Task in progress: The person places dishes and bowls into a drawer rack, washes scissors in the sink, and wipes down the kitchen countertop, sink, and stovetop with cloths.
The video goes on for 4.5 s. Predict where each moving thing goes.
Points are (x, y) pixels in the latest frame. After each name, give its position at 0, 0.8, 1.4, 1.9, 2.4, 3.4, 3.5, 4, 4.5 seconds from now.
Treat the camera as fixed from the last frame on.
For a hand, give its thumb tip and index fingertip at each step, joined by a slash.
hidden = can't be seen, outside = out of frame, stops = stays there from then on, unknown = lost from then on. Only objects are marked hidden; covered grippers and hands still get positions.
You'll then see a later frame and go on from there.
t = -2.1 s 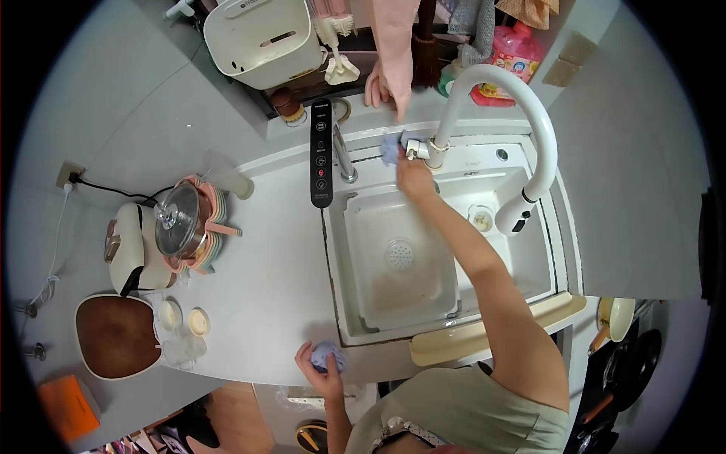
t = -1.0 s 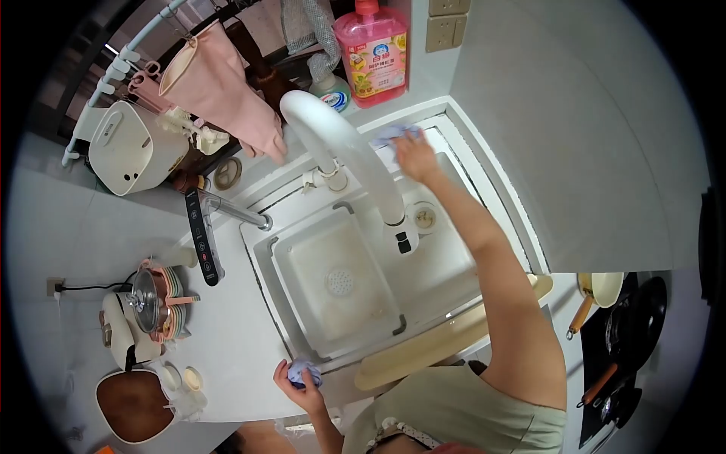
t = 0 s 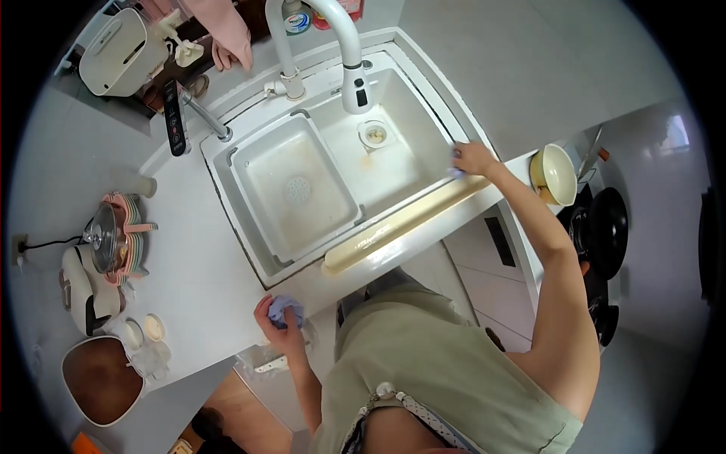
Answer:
light blue cleaning cloth: (285, 310) (369, 238) (324, 238) (292, 262) (388, 230) (547, 253) (552, 279) (568, 283) (564, 276)
light blue cleaning cloth: (457, 165) (468, 132) (436, 130) (354, 209) (474, 230) (562, 364) (562, 341) (573, 336) (577, 309)
left hand: (287, 307)/(271, 299) (379, 238)/(371, 223) (330, 219)/(319, 214) (290, 234)/(273, 232) (393, 215)/(393, 195) (545, 271)/(556, 263) (547, 295)/(557, 287) (568, 291)/(576, 286) (565, 286)/(571, 284)
right hand: (452, 164)/(453, 155) (477, 151)/(475, 145) (427, 121)/(422, 119) (344, 203)/(347, 203) (485, 227)/(476, 212) (559, 357)/(566, 358) (557, 336)/(564, 336) (570, 338)/(575, 338) (575, 313)/(580, 307)

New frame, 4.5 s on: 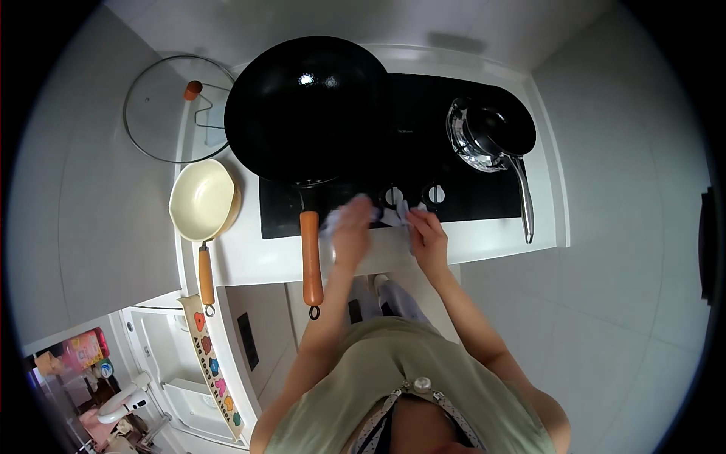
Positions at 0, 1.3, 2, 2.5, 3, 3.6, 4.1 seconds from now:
light blue cleaning cloth: (340, 221) (313, 230) (385, 237) (429, 170) (422, 216) (431, 196) (487, 235)
light blue cleaning cloth: (405, 218) (454, 174) (496, 190) (470, 186) (460, 198) (463, 201) (532, 241)
left hand: (359, 220)/(364, 204) (331, 228)/(327, 209) (399, 239)/(402, 224) (428, 174)/(437, 158) (421, 223)/(430, 203) (433, 204)/(437, 191) (484, 244)/(502, 233)
right hand: (411, 225)/(404, 213) (459, 197)/(455, 177) (487, 208)/(486, 191) (480, 206)/(473, 191) (466, 214)/(458, 198) (453, 212)/(449, 196) (519, 248)/(527, 234)

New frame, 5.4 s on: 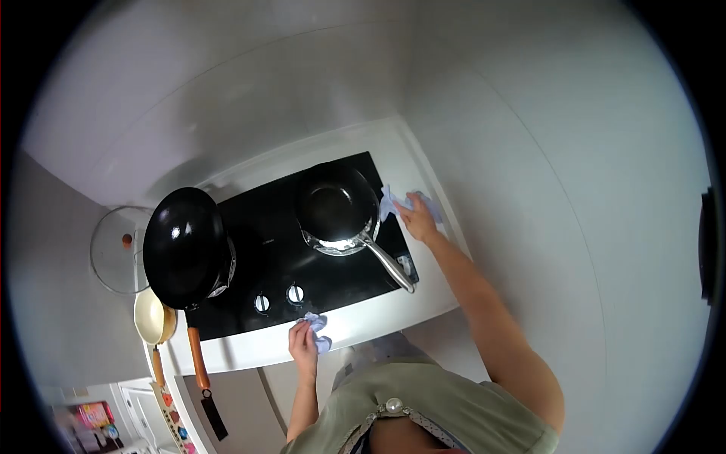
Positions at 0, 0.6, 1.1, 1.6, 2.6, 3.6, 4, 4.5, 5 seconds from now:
light blue cleaning cloth: (316, 330) (250, 219) (292, 170) (302, 166) (289, 201) (326, 267) (313, 268) (294, 206) (306, 181)
light blue cleaning cloth: (406, 204) (359, 142) (309, 160) (321, 157) (339, 154) (389, 228) (391, 224) (376, 182) (322, 166)
left hand: (310, 330)/(309, 324) (242, 218)/(240, 213) (289, 172)/(294, 163) (300, 174)/(307, 164) (291, 208)/(299, 197) (324, 280)/(331, 260) (312, 282)/(314, 262) (291, 219)/(302, 204) (303, 190)/(309, 179)
right hand: (404, 215)/(394, 202) (362, 138)/(358, 131) (331, 159)/(319, 160) (334, 159)/(333, 155) (344, 174)/(344, 168) (387, 243)/(383, 239) (385, 239)/(382, 234) (370, 183)/(367, 179) (326, 171)/(325, 167)

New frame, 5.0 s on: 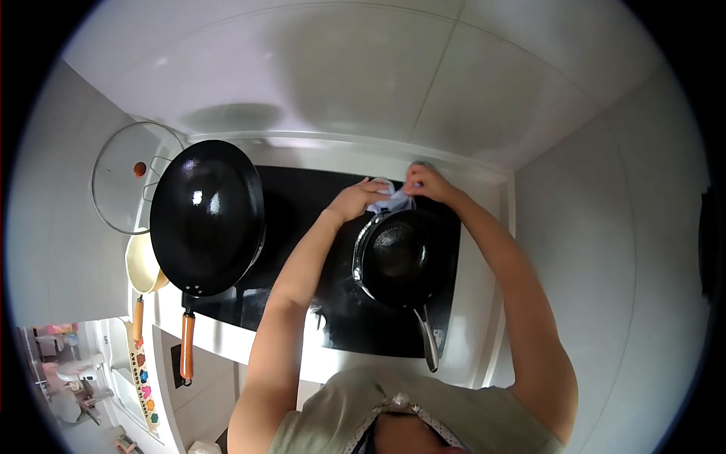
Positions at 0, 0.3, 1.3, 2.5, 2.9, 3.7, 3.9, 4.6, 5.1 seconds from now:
light blue cleaning cloth: (381, 195) (354, 225) (360, 312) (345, 233) (346, 303) (248, 314) (277, 287) (256, 322) (261, 341)
light blue cleaning cloth: (408, 187) (453, 198) (455, 290) (439, 201) (460, 290) (358, 338) (325, 309) (338, 328) (287, 344)
left hand: (373, 203)/(386, 194) (342, 236)/(361, 226) (351, 325)/(365, 310) (336, 250)/(356, 232) (343, 317)/(353, 299) (245, 322)/(247, 310) (270, 292)/(280, 288) (251, 330)/(260, 326) (255, 346)/(261, 341)
right hand: (410, 195)/(411, 191) (448, 229)/(450, 226) (430, 313)/(430, 307) (442, 221)/(439, 216) (452, 299)/(454, 296) (363, 355)/(367, 351) (305, 298)/(307, 292) (334, 332)/(332, 326) (303, 351)/(301, 345)

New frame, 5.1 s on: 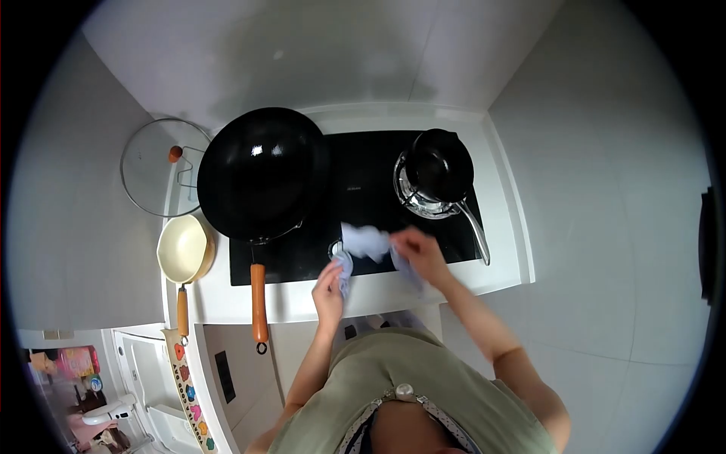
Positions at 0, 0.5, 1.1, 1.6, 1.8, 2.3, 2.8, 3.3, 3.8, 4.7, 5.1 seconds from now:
light blue cleaning cloth: (341, 270) (359, 172) (367, 107) (379, 108) (381, 115) (390, 166) (430, 261) (345, 345) (263, 412) outside outside
light blue cleaning cloth: (378, 245) (318, 84) (472, 118) (466, 131) (470, 162) (493, 194) (495, 246) (426, 279) (300, 361) outside outside
left hand: (335, 279)/(341, 269) (350, 195)/(347, 183) (361, 128)/(367, 113) (364, 133)/(368, 127) (361, 141)/(366, 135) (357, 196)/(365, 185) (375, 293)/(391, 274) (334, 331)/(343, 318) (276, 368)/(271, 358) outside outside
right hand: (395, 246)/(391, 241) (333, 86)/(329, 83) (475, 120)/(470, 119) (478, 145)/(468, 138) (482, 179)/(473, 173) (503, 209)/(497, 198) (506, 271)/(501, 258) (418, 303)/(419, 292) (293, 359)/(280, 353) outside outside

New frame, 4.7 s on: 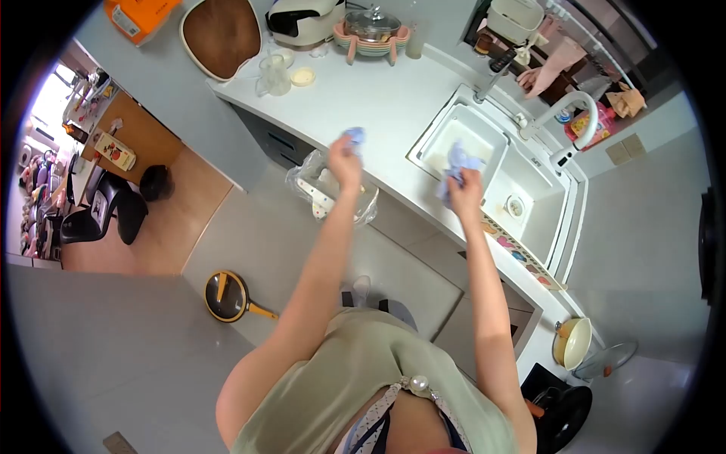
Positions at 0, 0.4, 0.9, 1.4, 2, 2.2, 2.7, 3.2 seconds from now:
light blue cleaning cloth: (354, 140) (360, 164) (405, 165) (449, 166) (336, 183) hidden hidden hidden
light blue cleaning cloth: (458, 168) (384, 162) (487, 206) (459, 156) (411, 165) (411, 165) hidden hidden
left hand: (355, 150)/(356, 139) (375, 182)/(368, 177) (420, 181)/(415, 176) (447, 176)/(449, 164) (193, 245)/(202, 219) (134, 256)/(139, 239) (127, 187)/(136, 174) (117, 252)/(125, 255)
right hand: (451, 178)/(458, 170) (394, 190)/(390, 174) (501, 209)/(507, 198) (463, 163)/(468, 153) (215, 258)/(201, 247) (194, 238)/(193, 245) (111, 175)/(111, 172) (122, 203)/(128, 202)

